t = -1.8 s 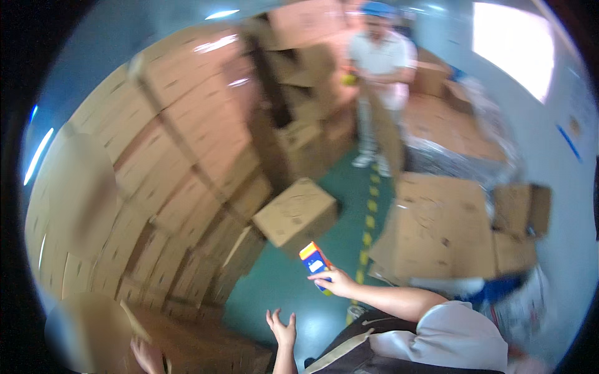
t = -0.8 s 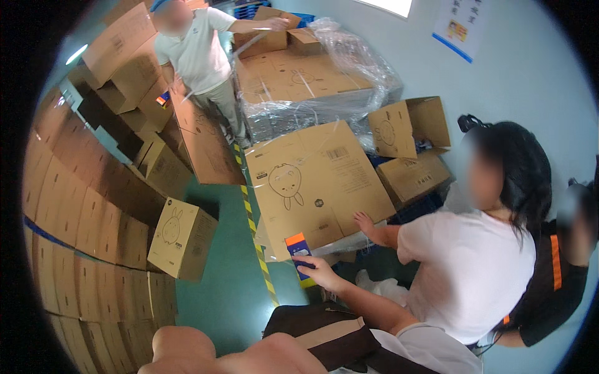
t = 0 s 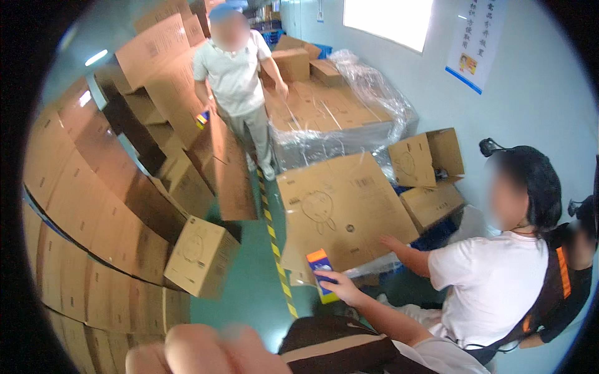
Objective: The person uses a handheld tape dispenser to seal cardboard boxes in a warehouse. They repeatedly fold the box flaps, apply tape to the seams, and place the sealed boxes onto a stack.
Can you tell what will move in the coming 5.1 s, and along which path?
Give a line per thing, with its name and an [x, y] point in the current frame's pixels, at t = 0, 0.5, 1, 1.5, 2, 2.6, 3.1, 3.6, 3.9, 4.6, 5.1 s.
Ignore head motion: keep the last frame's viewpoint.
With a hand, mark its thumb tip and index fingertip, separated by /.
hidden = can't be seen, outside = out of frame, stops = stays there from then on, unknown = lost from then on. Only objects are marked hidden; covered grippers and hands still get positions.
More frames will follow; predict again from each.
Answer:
blue and orange tape dispenser: [323, 275] [315, 288] [309, 326] outside outside [364, 330] [424, 270] [421, 236] [423, 233] [463, 183] [457, 175]
cardboard box with rabbit print: [344, 212] [344, 212] [344, 212] [344, 212] [344, 212] [344, 212] [344, 212] [343, 209] [348, 204] [391, 196] [389, 200]
right hand: [321, 285]/[315, 275] [318, 297]/[312, 279] [318, 344]/[306, 322] outside outside [371, 332]/[363, 312] [419, 274]/[416, 268] [412, 243]/[410, 240] [409, 240]/[414, 242] [461, 194]/[463, 197] [467, 200]/[459, 193]

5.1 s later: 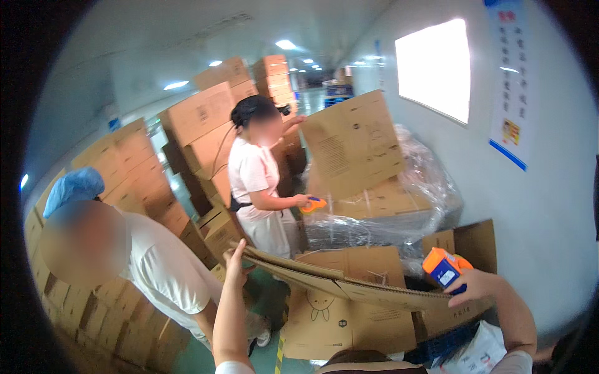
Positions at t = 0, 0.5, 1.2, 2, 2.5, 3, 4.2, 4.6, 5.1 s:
blue and orange tape dispenser: [446, 270] [448, 228] [420, 241] [351, 293] [354, 302] [364, 267] [420, 279] [431, 273] [356, 288]
cardboard box with rabbit print: [351, 285] [352, 276] [343, 276] [331, 293] [328, 296] [334, 294] [341, 304] [355, 303] [354, 306]
left hand: [242, 241]/[235, 248] [246, 255]/[235, 251] [281, 227]/[278, 219] [310, 288]/[302, 262] [299, 285]/[290, 267] [279, 292]/[271, 283] [293, 287]/[286, 278] [308, 286]/[299, 275] [310, 292]/[295, 278]
right hand: [450, 305]/[448, 294] [448, 256]/[449, 254] [404, 251]/[407, 225] [357, 325]/[347, 313] [361, 343]/[352, 330] [366, 303]/[359, 286] [393, 285]/[400, 282] [410, 284]/[420, 270] [360, 293]/[354, 279]

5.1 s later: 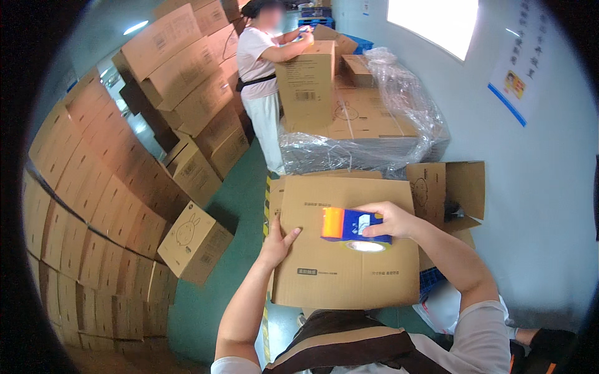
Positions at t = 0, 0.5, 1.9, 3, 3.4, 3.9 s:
blue and orange tape dispenser: [356, 228] [355, 230] [373, 236] [441, 238] [429, 251] [413, 252]
cardboard box with rabbit print: [346, 243] [347, 248] [353, 244] [345, 247] [337, 247] [333, 244]
left hand: [297, 230]/[277, 214] [316, 224]/[324, 224] [284, 236]/[282, 241] [323, 264]/[303, 215] [320, 263]/[298, 215] [297, 235]/[294, 213]
right hand: [362, 235]/[351, 215] [361, 234]/[346, 219] [374, 245]/[370, 231] [438, 243]/[436, 231] [430, 256]/[437, 247] [411, 253]/[409, 243]

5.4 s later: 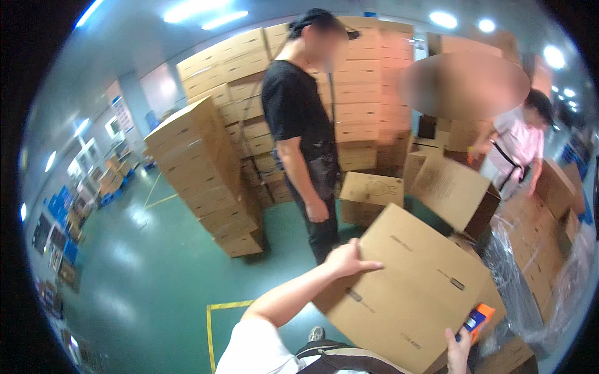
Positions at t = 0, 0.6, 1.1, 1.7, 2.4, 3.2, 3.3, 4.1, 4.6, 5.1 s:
blue and orange tape dispenser: [475, 323] [222, 202] [201, 64] [328, 251] outside outside outside [507, 346] [516, 325] [558, 293]
cardboard box with rabbit print: [404, 288] [161, 176] [176, 88] [165, 79] hidden hidden hidden hidden hidden hidden
cardboard box with rabbit print: [489, 304] [489, 304] [489, 304] [489, 304] [453, 298] [455, 288] [457, 286] [457, 288] [457, 284] [483, 289]
left hand: [381, 267]/[356, 249] [100, 263]/[76, 258] [139, 115]/[123, 113] [238, 239]/[235, 230] [367, 287]/[363, 270] [361, 267]/[358, 263] [365, 262]/[365, 257] [439, 175]/[431, 170] [420, 184]/[417, 166] [479, 199]/[482, 188]
right hand: [447, 330]/[450, 322] [196, 232]/[201, 203] [185, 84]/[192, 72] [316, 262]/[315, 254] outside outside outside outside/[485, 369] [502, 352]/[504, 344] [547, 298]/[546, 301]

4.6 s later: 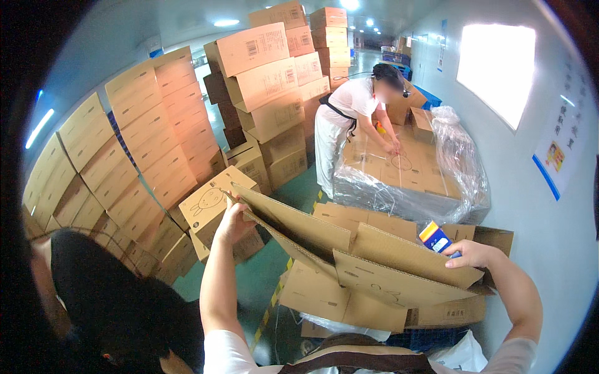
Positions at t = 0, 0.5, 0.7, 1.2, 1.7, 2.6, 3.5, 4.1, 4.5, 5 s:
blue and orange tape dispenser: [438, 240] [456, 185] [463, 189] [412, 254] [379, 274] [371, 233] [453, 266] [392, 262] [396, 257] [394, 262]
cardboard box with rabbit print: [351, 254] [377, 232] [382, 231] [376, 252] [411, 254] [376, 273] [384, 267] [377, 265] [372, 263] [378, 265]
left hand: [245, 206]/[234, 189] [310, 177]/[308, 162] [312, 174]/[308, 168] [351, 281]/[360, 251] [331, 264]/[329, 247] [302, 246]/[297, 231] [343, 255]/[320, 234] [347, 258]/[322, 235] [348, 256]/[322, 232] [364, 250]/[371, 258]
right hand: [448, 267]/[442, 259] [448, 197]/[448, 199] [454, 204]/[455, 202] [406, 289]/[393, 271] [399, 312]/[395, 298] [373, 263]/[373, 257] [427, 272]/[443, 259] [402, 269]/[393, 251] [406, 266]/[397, 248] [403, 266]/[388, 253]

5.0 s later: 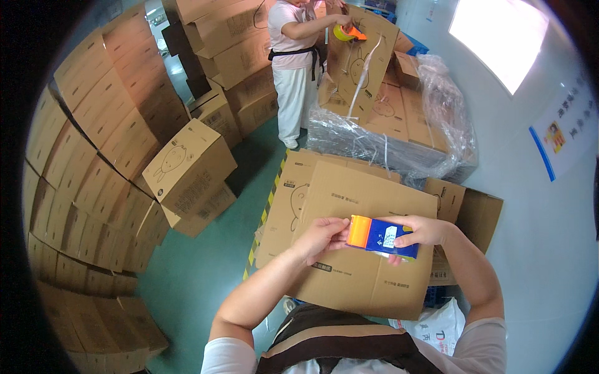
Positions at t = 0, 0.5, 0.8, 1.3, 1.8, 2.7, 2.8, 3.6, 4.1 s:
blue and orange tape dispenser: [382, 237] [378, 235] [387, 236] [375, 240] [371, 239] [395, 245] [426, 254] [457, 273] [504, 265]
cardboard box with rabbit print: [363, 243] [360, 245] [359, 243] [359, 243] [365, 240] [364, 243] [367, 245] [384, 244] [377, 247]
left hand: [345, 219]/[353, 228] [334, 218]/[339, 221] [288, 202]/[290, 206] [275, 205]/[272, 208] [312, 222]/[294, 218] [328, 257]/[318, 198] [325, 258]/[316, 198] [304, 257]/[300, 192] [300, 258]/[298, 195]
right hand: [394, 245]/[375, 224] [390, 253]/[373, 228] [395, 247]/[383, 226] [378, 250]/[373, 234] [368, 246]/[369, 239] [391, 251]/[399, 242] [422, 262]/[426, 255] [460, 281]/[456, 266] [512, 275]/[500, 249]

